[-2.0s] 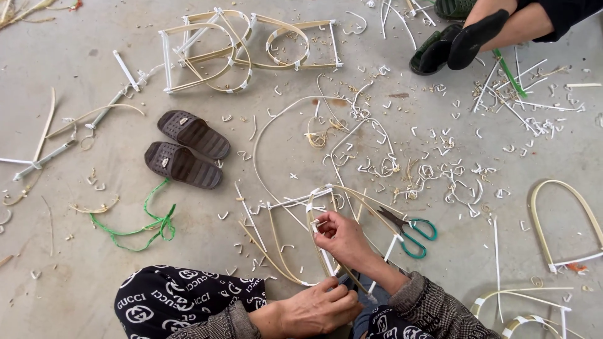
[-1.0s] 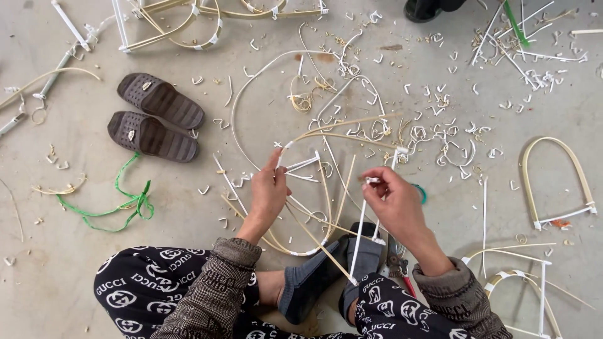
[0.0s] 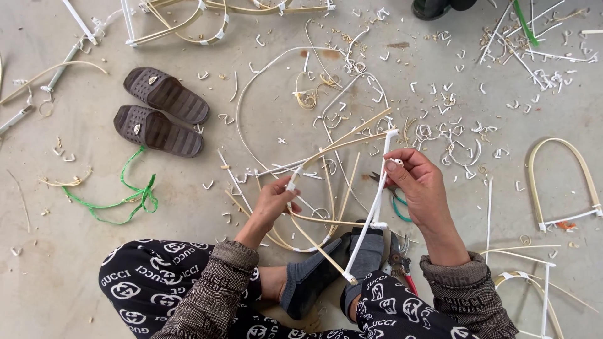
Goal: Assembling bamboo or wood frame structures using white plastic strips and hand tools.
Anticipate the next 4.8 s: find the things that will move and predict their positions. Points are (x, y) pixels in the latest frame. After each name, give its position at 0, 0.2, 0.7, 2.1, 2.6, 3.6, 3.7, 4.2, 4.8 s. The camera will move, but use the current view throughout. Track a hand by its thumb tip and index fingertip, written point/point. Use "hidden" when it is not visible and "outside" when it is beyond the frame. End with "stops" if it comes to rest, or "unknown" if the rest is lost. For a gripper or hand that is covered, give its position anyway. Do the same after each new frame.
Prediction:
arched bamboo frame with white crossbars: (344, 190) (344, 193) (315, 196) (330, 193) (330, 198) (337, 198) (335, 195) (337, 193) (329, 197)
left hand: (292, 193)/(295, 176) (302, 192)/(298, 170) (329, 225)/(340, 216) (332, 225)/(344, 214) (347, 237)/(349, 247) (334, 229)/(343, 233) (331, 228)/(341, 230) (335, 229)/(345, 225) (334, 232)/(342, 233)
right hand: (390, 165)/(387, 157) (381, 164)/(376, 157) (380, 168)/(379, 158) (342, 227)/(349, 213) (313, 217)/(322, 211) (407, 183)/(411, 179) (419, 186)/(419, 185) (360, 209)/(349, 215) (441, 150)/(432, 160)

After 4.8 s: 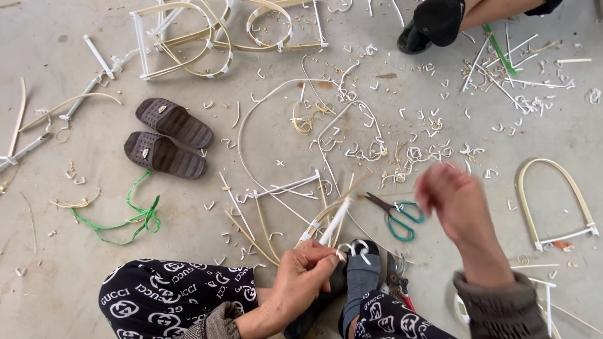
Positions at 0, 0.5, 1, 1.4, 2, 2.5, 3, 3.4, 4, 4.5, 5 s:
arched bamboo frame with white crossbars: (330, 226) (332, 226) (332, 234) (341, 264) (340, 289) (323, 305) (322, 308) (317, 309) (318, 315) (314, 315) (315, 310)
left hand: (336, 259)/(344, 261) (350, 258)/(347, 260) (361, 255)/(358, 258) (341, 226)/(340, 192) (329, 240)/(335, 235) (312, 273)/(320, 264) (318, 288)/(313, 274) (333, 291)/(334, 255) (346, 302)/(342, 280) (342, 299)/(332, 277) (321, 280)/(334, 269)
right hand: (426, 182)/(420, 191) (350, 259)/(348, 248) (357, 255)/(368, 245) (378, 249)/(376, 235) (367, 268)/(368, 258) (340, 280)/(337, 270) (337, 272)/(340, 262) (338, 275)/(338, 264) (338, 257)/(336, 262) (346, 253)/(354, 258) (349, 310)/(360, 309)

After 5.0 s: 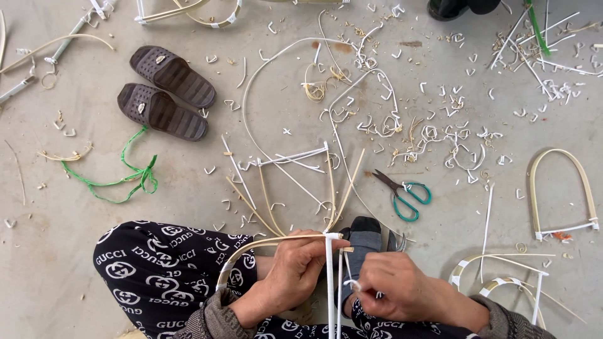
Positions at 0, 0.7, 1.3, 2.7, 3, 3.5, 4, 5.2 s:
arched bamboo frame with white crossbars: (320, 282) (325, 284) (311, 270) (319, 270) (315, 262) (314, 254) (313, 247) (326, 259)
left hand: (328, 252)/(343, 243) (341, 262)/(353, 250) (316, 223)/(330, 214) (333, 234)/(347, 225) (323, 224)/(341, 213) (322, 206)/(336, 196) (314, 204)/(330, 189) (324, 215)/(339, 202)
right hand: (356, 285)/(368, 285) (354, 207)/(361, 214) (372, 222)/(375, 230) (368, 213)/(362, 226) (363, 229)/(359, 243) (344, 208)/(341, 199) (353, 207)/(343, 199) (350, 212)/(353, 199)

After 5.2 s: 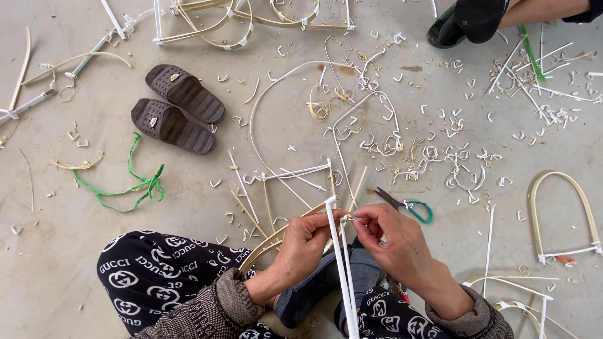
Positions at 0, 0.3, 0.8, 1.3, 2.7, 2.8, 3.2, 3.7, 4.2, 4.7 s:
arched bamboo frame with white crossbars: (330, 268) (330, 267) (329, 265) (334, 260) (327, 264) (328, 265) (332, 269) (324, 280) (329, 244) (315, 242)
left hand: (330, 226)/(345, 215) (334, 227)/(347, 216) (336, 231)/(350, 228) (338, 244)/(349, 248) (351, 235)/(366, 234) (350, 234)/(363, 234) (346, 243)/(359, 247) (339, 257)/(353, 262) (330, 238)/(337, 242) (318, 248)/(320, 253)
right hand: (357, 224)/(361, 211) (357, 229)/(358, 219) (357, 234)/(342, 219) (349, 249)/(346, 239) (366, 246)/(370, 244) (368, 246)/(370, 244) (364, 245)/(362, 226) (349, 229)/(350, 219) (352, 237)/(355, 228) (342, 239)/(343, 232)

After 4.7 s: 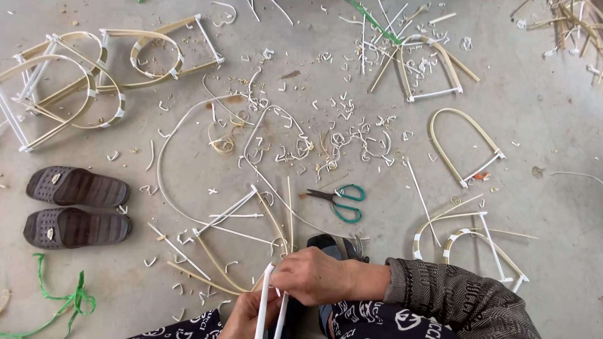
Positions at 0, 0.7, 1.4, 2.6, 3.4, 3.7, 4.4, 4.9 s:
arched bamboo frame with white crossbars: (269, 303) outside outside (274, 318) (261, 312) (235, 264) (265, 247) (262, 299)
teal-handled scissors: (337, 199) (332, 223) (315, 275) (324, 215) stops
left hand: (281, 301)/(288, 303) (246, 292)/(260, 297) (252, 302)/(264, 289) (276, 282)/(288, 270) (249, 275)/(253, 253) (176, 245)/(170, 228) (234, 303)/(223, 272) (252, 275)/(258, 251)
right hand: (283, 288)/(278, 284) (345, 234)/(343, 215) (326, 297)/(321, 257) (279, 281)/(275, 272) (275, 257)/(271, 247) (296, 223)/(276, 231) (290, 228)/(285, 232) (284, 261)/(276, 263)

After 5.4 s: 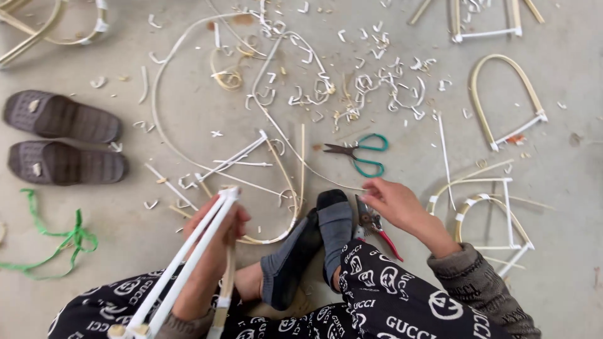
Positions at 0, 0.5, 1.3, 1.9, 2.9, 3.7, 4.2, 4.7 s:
arched bamboo frame with white crossbars: (188, 268) (282, 269) (293, 276) (291, 274) (282, 279) (255, 255) (273, 212) (278, 247)
red-handled pruning shears: (373, 224) (367, 220) (318, 219) (319, 217) (307, 232) (329, 194) (316, 169) (314, 194)
left hand: (235, 207)/(241, 192) (281, 215)/(285, 195) (290, 227)/(300, 210) (284, 227)/(293, 206) (283, 230)/(294, 212) (224, 198)/(226, 179) (265, 272)/(268, 218) (293, 192)/(293, 169)
right hand: (358, 203)/(360, 191) (363, 245)/(383, 222) (354, 219)/(335, 181) (349, 222)/(325, 185) (351, 238)/(311, 191) (330, 204)/(327, 189) (303, 184)/(302, 167) (306, 210)/(303, 195)

